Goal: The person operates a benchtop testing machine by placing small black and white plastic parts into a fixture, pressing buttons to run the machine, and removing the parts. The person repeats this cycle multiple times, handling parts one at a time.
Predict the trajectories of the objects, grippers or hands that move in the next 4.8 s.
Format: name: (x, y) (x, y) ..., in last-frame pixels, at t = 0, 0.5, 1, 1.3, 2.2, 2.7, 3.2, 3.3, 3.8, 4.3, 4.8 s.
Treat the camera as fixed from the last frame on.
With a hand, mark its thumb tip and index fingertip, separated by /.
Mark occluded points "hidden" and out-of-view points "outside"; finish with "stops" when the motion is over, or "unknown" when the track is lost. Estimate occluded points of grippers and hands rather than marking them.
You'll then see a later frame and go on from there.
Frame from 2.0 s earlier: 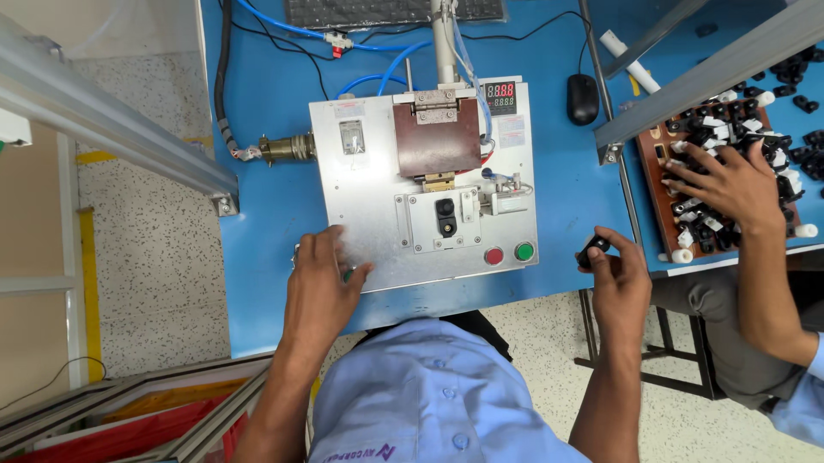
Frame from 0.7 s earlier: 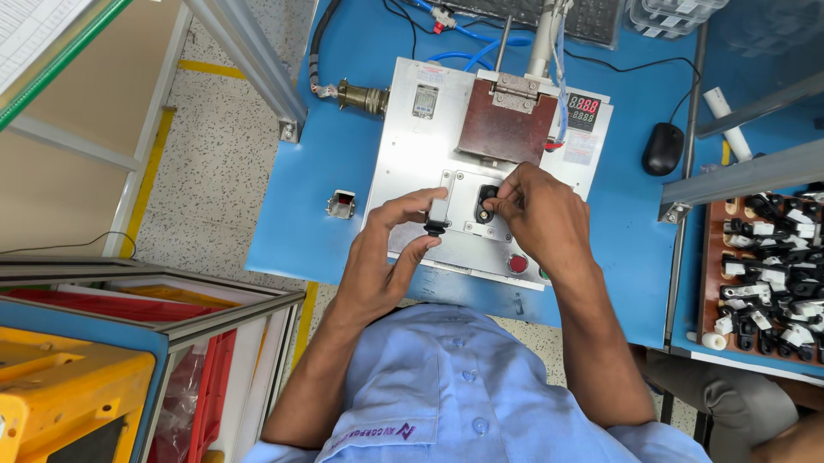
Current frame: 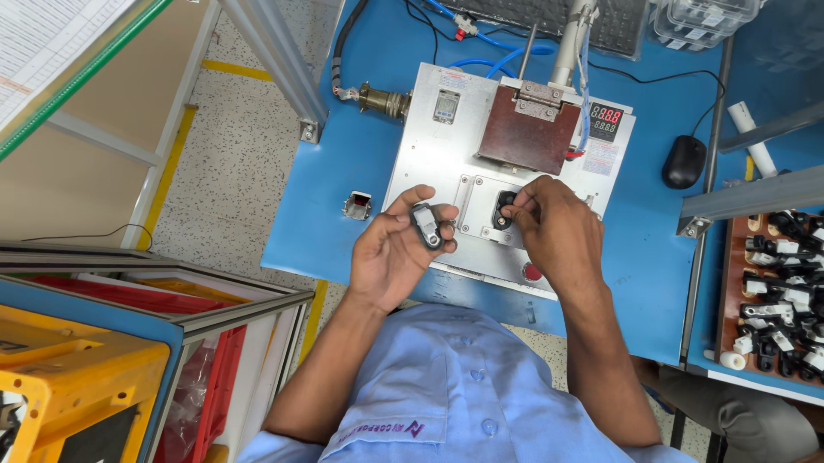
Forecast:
black and white plastic part: (426, 225) (349, 221) (351, 226) (350, 228) hidden hidden hidden hidden hidden hidden hidden
black and white plastic part: (503, 210) (492, 208) (492, 208) (492, 208) (488, 197) (480, 202) (478, 208) (484, 211) (491, 202) stops
black and white plastic part: hidden hidden hidden hidden (740, 226) (725, 245) (708, 265) (707, 272) (650, 273) (590, 274) (576, 273)
left hand: (401, 218)/(428, 194) (368, 218)/(356, 208) (387, 228)/(378, 212) (386, 230)/(377, 212) (504, 190)/(501, 179) (496, 188)/(479, 164) (491, 199)/(477, 173) (496, 202)/(479, 176) (407, 205)/(380, 195) (386, 218)/(373, 198) (385, 220)/(373, 192)
right hand: (507, 210)/(524, 207) (567, 243)/(573, 223) (554, 270)/(552, 264) (552, 273)/(545, 267) (727, 236)/(746, 228) (783, 242)/(808, 241) (715, 275)/(726, 261) (721, 286)/(726, 272) (723, 297)/(729, 281) (565, 275)/(579, 253) (550, 266)/(566, 246)

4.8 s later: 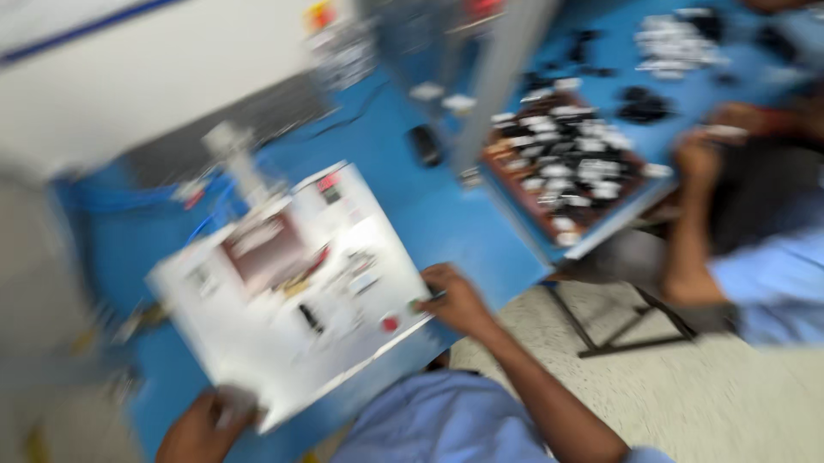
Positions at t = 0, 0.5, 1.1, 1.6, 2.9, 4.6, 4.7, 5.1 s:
black and white plastic part: hidden (275, 366) (289, 376) (314, 367) (302, 454) hidden hidden hidden
black and white plastic part: (310, 318) (310, 318) (331, 310) (355, 301) (321, 390) hidden hidden hidden
black and white plastic part: (435, 295) (434, 282) (471, 279) (510, 257) (427, 270) (305, 323) stops
left hand: (270, 390)/(242, 378) (309, 338)/(275, 323) (324, 333)/(297, 320) (356, 322)/(333, 306) (333, 400)/(298, 414) unknown
right hand: (413, 308)/(412, 281) (392, 328)/(418, 277) (444, 289)/(462, 263) (490, 261)/(505, 243) (384, 329)/(416, 260) (310, 324)/(294, 310) (308, 324)/(295, 304) (306, 322)/(323, 303)

